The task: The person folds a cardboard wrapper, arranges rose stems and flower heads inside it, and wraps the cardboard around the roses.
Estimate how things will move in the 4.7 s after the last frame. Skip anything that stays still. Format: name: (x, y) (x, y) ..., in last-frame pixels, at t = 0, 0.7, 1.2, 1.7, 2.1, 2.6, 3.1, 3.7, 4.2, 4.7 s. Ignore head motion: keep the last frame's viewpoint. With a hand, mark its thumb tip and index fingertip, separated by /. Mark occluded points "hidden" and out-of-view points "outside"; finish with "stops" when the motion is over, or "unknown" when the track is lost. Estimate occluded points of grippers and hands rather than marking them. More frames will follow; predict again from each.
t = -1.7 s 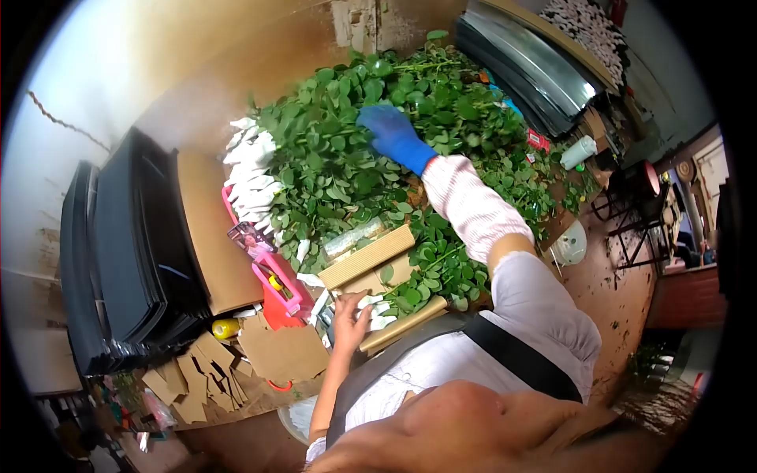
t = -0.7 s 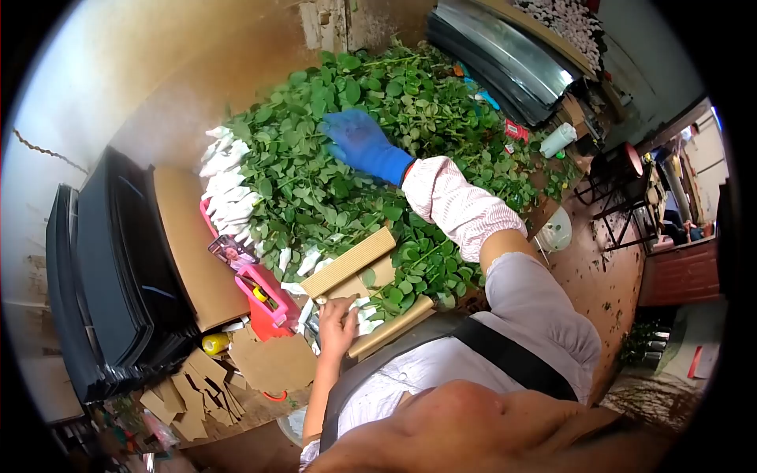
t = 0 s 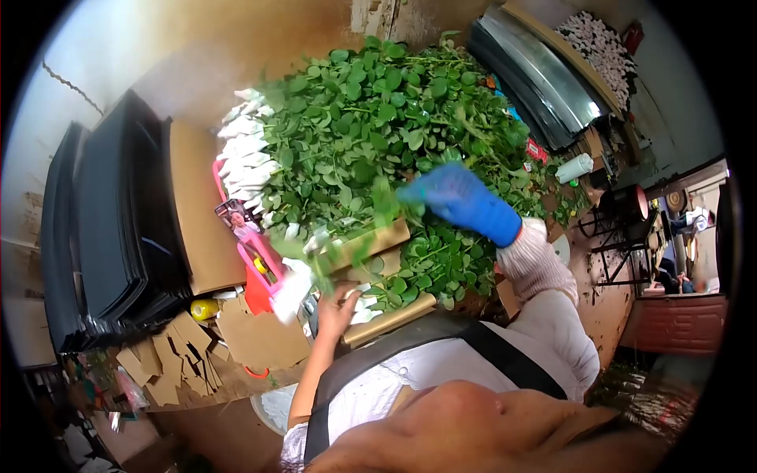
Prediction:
leafy rose stem with netted bud: (384, 213) (430, 271) hidden hidden hidden hidden hidden hidden hidden hidden
bunch of leafy roses: hidden (376, 111) (376, 156) (381, 133) hidden hidden hidden hidden hidden hidden
leafy rose stem with netted bud: hidden hidden hidden hidden (383, 138) (380, 104) (405, 98) (394, 118) (430, 245) (417, 242)
left hand: (353, 293)/(352, 284) (359, 294)/(355, 273) (358, 293)/(351, 276) (358, 292)/(351, 274) (358, 293)/(351, 276) (358, 293)/(350, 276) (357, 292)/(349, 276) (354, 291)/(343, 272) (355, 290)/(341, 272) (352, 284)/(337, 273)
right hand: (428, 196)/(400, 195) (378, 110)/(373, 92) (418, 164)/(403, 153) (424, 146)/(420, 122) (387, 143)/(391, 125) (406, 105)/(406, 100) (447, 106)/(438, 87) (439, 141)/(426, 124) (455, 240)/(436, 221) (371, 266)/(375, 257)

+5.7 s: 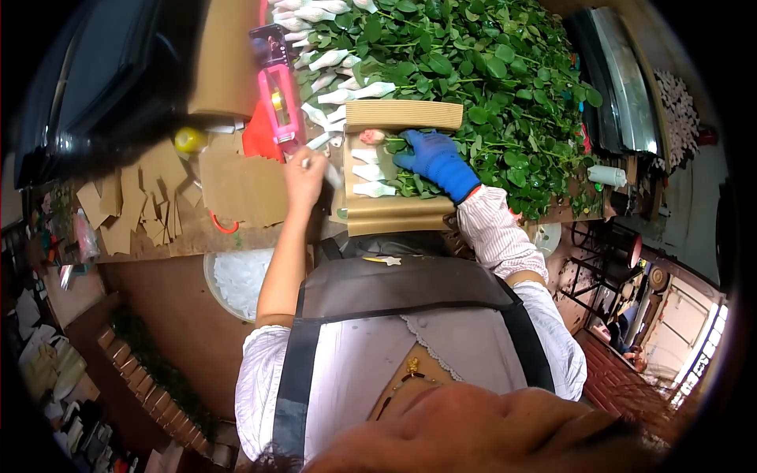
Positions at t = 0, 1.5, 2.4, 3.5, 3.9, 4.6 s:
white foam net sleeves: (325, 169) (345, 173) (340, 210) hidden hidden hidden
left hand: (324, 152)/(321, 160) (359, 168)/(354, 177) (361, 183)/(353, 194) (353, 195)/(328, 168) (371, 194)/(353, 147) (373, 181)/(364, 154)
right hand: (399, 157)/(407, 141) (407, 163)/(400, 136) (395, 190)/(399, 182) (389, 183)/(389, 181) (388, 177)/(389, 173) (385, 167)/(387, 159)

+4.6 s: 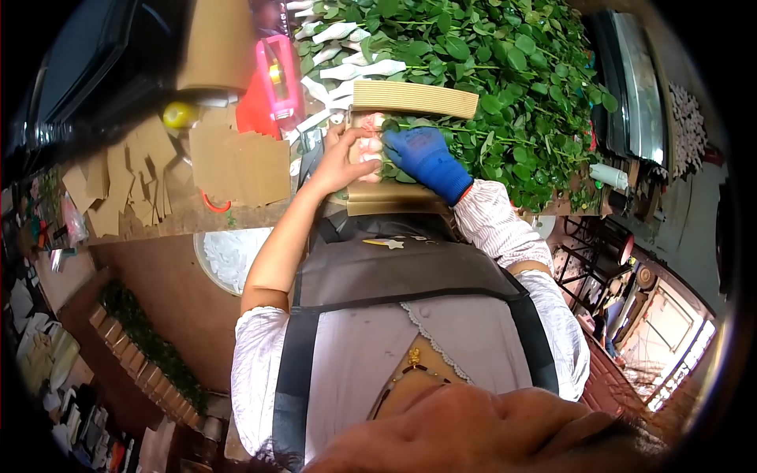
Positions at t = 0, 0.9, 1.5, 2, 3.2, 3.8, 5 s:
corrugated cardboard sheet: hidden hidden hidden hidden (415, 163) (405, 154) (416, 132)
left hand: (375, 164)/(367, 135) (378, 150)/(369, 121) (371, 138)/(364, 125) (370, 135)/(364, 115) (365, 131)/(362, 126) (393, 158)/(402, 129) (398, 148)/(410, 124)
right hand: (390, 151)/(392, 142) (388, 144)/(393, 133) (401, 135)/(389, 128) (397, 144)/(385, 136) (473, 208)/(458, 190) (408, 158)/(415, 134) (252, 174)/(238, 181)

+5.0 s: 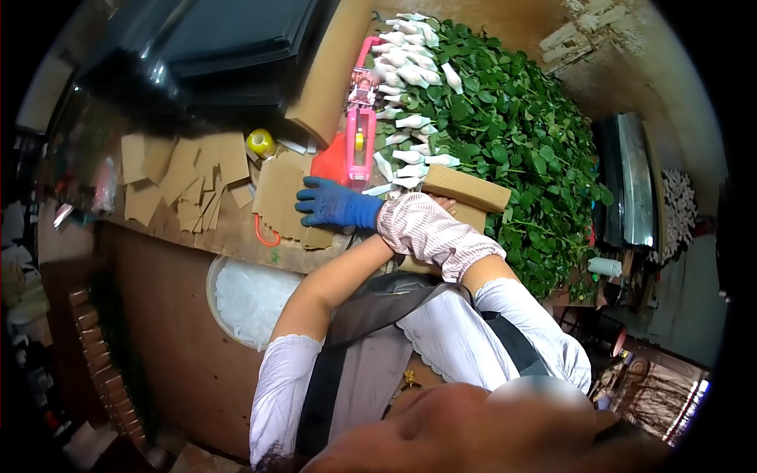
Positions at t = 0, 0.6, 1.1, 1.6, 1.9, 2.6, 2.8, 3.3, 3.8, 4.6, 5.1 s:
small flat cardboard piece: (310, 213) (441, 224) (440, 223) (457, 220) stops
leafy rose stem with netted bud: hidden hidden hidden (531, 179) (548, 193) (524, 267) stops
leafy rose stem with netted bud: hidden hidden hidden hidden hidden (512, 151) (535, 157) (511, 235) (500, 251) stops
leafy rose stem with netted bud: hidden hidden hidden hidden hidden hidden hidden hidden (523, 142) (571, 127) (559, 171)
left hand: (442, 228)/(455, 210) (441, 240)/(451, 218) (431, 235)/(438, 229) (433, 236)/(435, 231) (434, 242)/(441, 227) (431, 250)/(439, 235) (431, 252)/(438, 238) (431, 254)/(437, 219) (431, 255)/(444, 227) (437, 239)/(444, 230) (434, 239)/(435, 231)
right hand: (319, 218)/(305, 220) (451, 225)/(453, 232) (446, 226)/(450, 229) (525, 172)/(526, 159) (545, 195)/(541, 187) (517, 157)/(514, 147) (543, 169)/(543, 154) (546, 258)/(544, 246) (532, 162)/(535, 148) (565, 154)/(568, 139) (559, 179)/(555, 168)

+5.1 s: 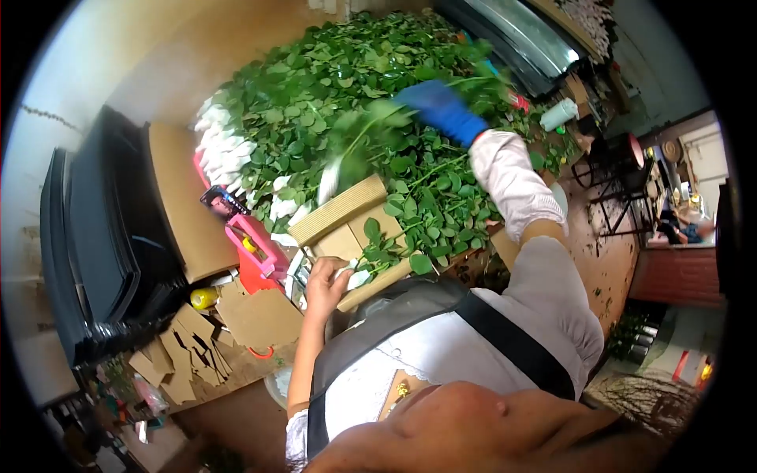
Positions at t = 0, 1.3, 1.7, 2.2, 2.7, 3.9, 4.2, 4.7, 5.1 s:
leafy rose stem with netted bud: (396, 110) (411, 217) hidden hidden hidden hidden hidden hidden hidden
leafy rose stem with netted bud: hidden (376, 147) (393, 221) (397, 215) (414, 209) (406, 205) stops
leafy rose stem with netted bud: hidden hidden hidden hidden hidden hidden (373, 148) (365, 117) (356, 90)
left hand: (350, 273)/(344, 266) (343, 260)/(335, 253) (342, 260)/(329, 245) (342, 260)/(336, 254) (344, 260)/(317, 239) (343, 258)/(331, 240) stops
right hand: (408, 113)/(394, 109) (415, 132)/(408, 124) (396, 173)/(382, 160) (421, 187)/(408, 178) (454, 181)/(445, 179) (376, 143)/(364, 131) (394, 159)/(385, 147) (396, 107)/(392, 100) (432, 78)/(427, 66)

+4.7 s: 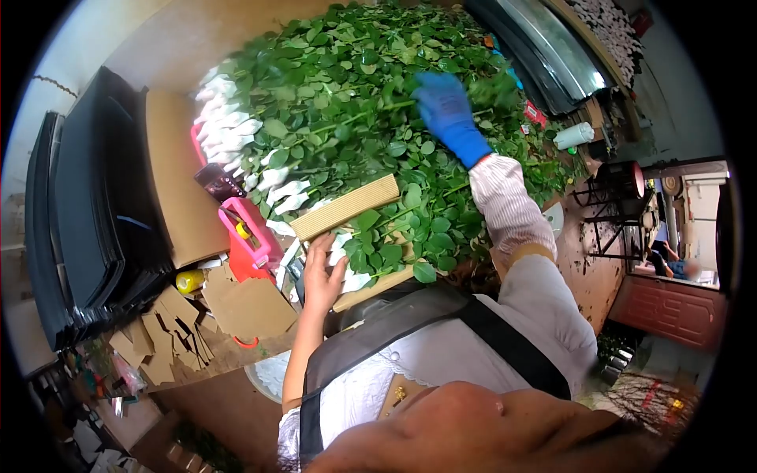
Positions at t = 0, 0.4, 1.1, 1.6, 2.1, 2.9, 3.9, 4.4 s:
leafy rose stem with netted bud: (384, 109) (385, 84) (402, 186) (395, 233) (383, 246) stops
white foam net sleeves: hidden hidden hidden hidden (321, 239) (309, 252) (317, 269) (325, 299)
left hand: (344, 259)/(333, 237) (344, 259)/(334, 236) (344, 259)/(327, 236) (344, 259)/(328, 243) (331, 247)/(318, 244) (315, 246)/(315, 250) (326, 257)/(324, 262) (332, 277)/(320, 277)
right hand: (422, 105)/(418, 97) (472, 85)/(470, 72) (492, 179)/(486, 172) (474, 190)/(459, 172) (362, 231)/(370, 218) (366, 238)/(369, 221) (369, 238)/(369, 218) (373, 254)/(363, 219)

